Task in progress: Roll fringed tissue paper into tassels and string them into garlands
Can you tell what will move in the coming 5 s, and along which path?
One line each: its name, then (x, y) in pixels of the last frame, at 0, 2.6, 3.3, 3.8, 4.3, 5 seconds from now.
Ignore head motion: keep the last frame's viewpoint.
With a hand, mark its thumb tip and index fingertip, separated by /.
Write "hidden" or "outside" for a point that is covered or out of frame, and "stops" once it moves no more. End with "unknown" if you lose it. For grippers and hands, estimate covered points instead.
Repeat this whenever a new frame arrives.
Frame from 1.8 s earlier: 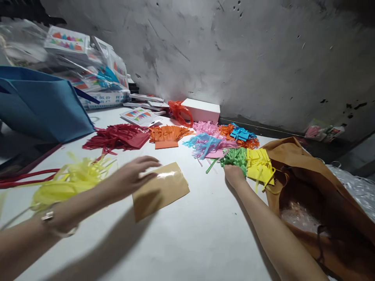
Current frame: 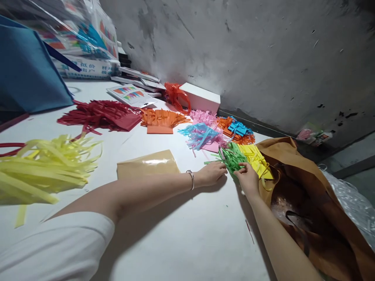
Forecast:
stack of folded green fringed tissue: (233, 158) (242, 122) (249, 159) stops
left hand: (222, 175)/(226, 176) (251, 100)/(249, 106) (249, 275)/(246, 273) (254, 278)/outside unknown

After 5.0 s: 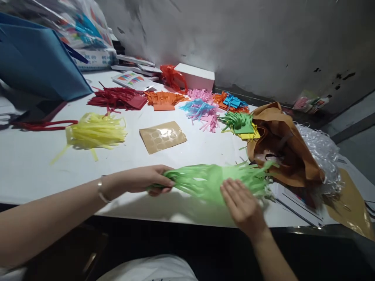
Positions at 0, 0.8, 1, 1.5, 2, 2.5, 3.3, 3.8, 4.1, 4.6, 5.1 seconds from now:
green fringed tissue sheet: (220, 182) (193, 191) (192, 191) (192, 188) (191, 184) stops
left hand: (176, 185)/(170, 187) (182, 208)/(190, 205) (180, 205)/(188, 207) (177, 188)/(179, 192) (183, 178)/(180, 183) (182, 187)/(186, 190) (180, 181)/(175, 188) (181, 181)/(181, 185) (183, 185)/(180, 192) (179, 184)/(177, 190) (183, 182)/(181, 186)
right hand: (234, 197)/(222, 187) (204, 210)/(196, 205) (201, 210)/(198, 210) (201, 188)/(201, 192) (197, 189)/(193, 185) (196, 191)/(191, 188) (203, 180)/(204, 185) (198, 186)/(195, 189) (197, 188)/(193, 191) (202, 191)/(199, 190) (194, 189)/(191, 190)

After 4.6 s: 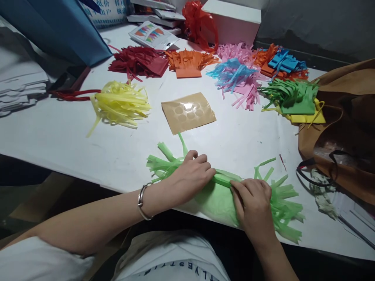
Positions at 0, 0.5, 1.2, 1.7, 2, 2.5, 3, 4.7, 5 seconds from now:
green fringed tissue sheet: (223, 179) (220, 177) (224, 185) (228, 183) (228, 179) (239, 161) hidden (274, 199) (285, 214)
green fringed tissue sheet: (218, 203) (218, 203) (218, 203) (218, 203) (218, 203) (244, 199) (249, 184) (223, 168) (223, 168)
left hand: (205, 173)/(204, 180) (211, 171)/(208, 177) (213, 179)/(210, 181) (220, 179)/(213, 186) (222, 179)/(215, 181) (220, 201)/(231, 186) (233, 207)/(246, 210) (355, 138)/(349, 141) (372, 208)/(340, 194)
right hand: (235, 188)/(230, 186) (225, 184)/(221, 184) (236, 196)/(230, 195) (237, 191)/(230, 190) (230, 189)/(225, 191) (268, 174)/(265, 173) unknown

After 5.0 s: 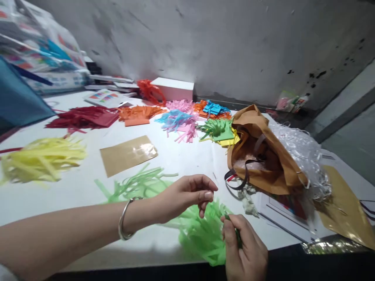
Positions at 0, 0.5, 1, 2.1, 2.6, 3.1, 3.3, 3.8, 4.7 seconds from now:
green fringed tissue sheet: (205, 230) (162, 262) (152, 272) (55, 156) stops
green fringed tissue sheet: (144, 190) (144, 190) (144, 190) (144, 190) (156, 205) (139, 219) (148, 226) (134, 231) (130, 225)
left hand: (217, 196)/(215, 193) (137, 237)/(147, 237) (124, 249)/(133, 248) (41, 180)/(38, 165) (141, 227)/(148, 214) (136, 198)/(140, 185) (134, 277)/(146, 245) (129, 233)/(133, 239) (117, 203)/(119, 204)
right hand: (229, 223)/(222, 224) (152, 246)/(145, 262) (139, 256)/(133, 252) (127, 243)/(127, 220) (196, 210)/(201, 194) (134, 271)/(148, 235) (148, 268)/(147, 248) (159, 233)/(153, 231) (155, 243)/(144, 238)

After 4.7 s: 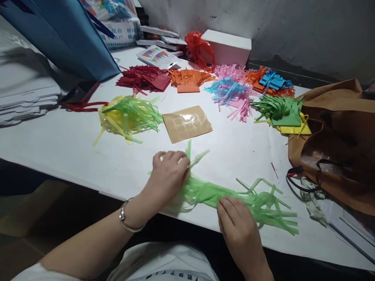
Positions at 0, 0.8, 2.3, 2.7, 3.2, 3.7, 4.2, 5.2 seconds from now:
green fringed tissue sheet: (212, 194) (215, 200) (214, 200) (209, 201) (208, 202) (216, 205) (215, 205) (286, 267)
left hand: (190, 168)/(190, 169) (191, 208)/(209, 200) (201, 190)/(197, 194) (200, 195)/(204, 199) (203, 198)/(204, 203) (206, 194)/(202, 198) (209, 199)/(208, 201) (281, 233)/(287, 249)
right hand: (225, 212)/(214, 205) (223, 220)/(215, 209) (230, 203)/(230, 209) (219, 206)/(212, 203) (217, 206)/(211, 207) (230, 204)/(229, 208) (221, 210)/(216, 209) (283, 246)/(270, 234)

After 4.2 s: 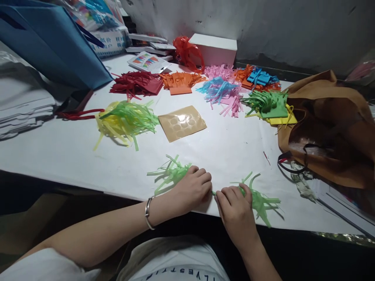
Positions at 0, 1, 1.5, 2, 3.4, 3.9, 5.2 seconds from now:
green fringed tissue sheet: (214, 193) (265, 225) (281, 193) (273, 189) (232, 209) (228, 214) (230, 207)
left hand: (208, 189)/(207, 191) (269, 203)/(274, 215) (304, 136)/(305, 139) (308, 134)/(303, 132) (214, 199)/(211, 203) (214, 206)/(210, 209) (215, 201)/(213, 205)
right hand: (219, 197)/(215, 196) (272, 216)/(261, 207) (296, 183)/(287, 183) (286, 184)/(277, 183) (222, 207)/(216, 210) (220, 210)/(214, 216) (219, 209)/(213, 214)

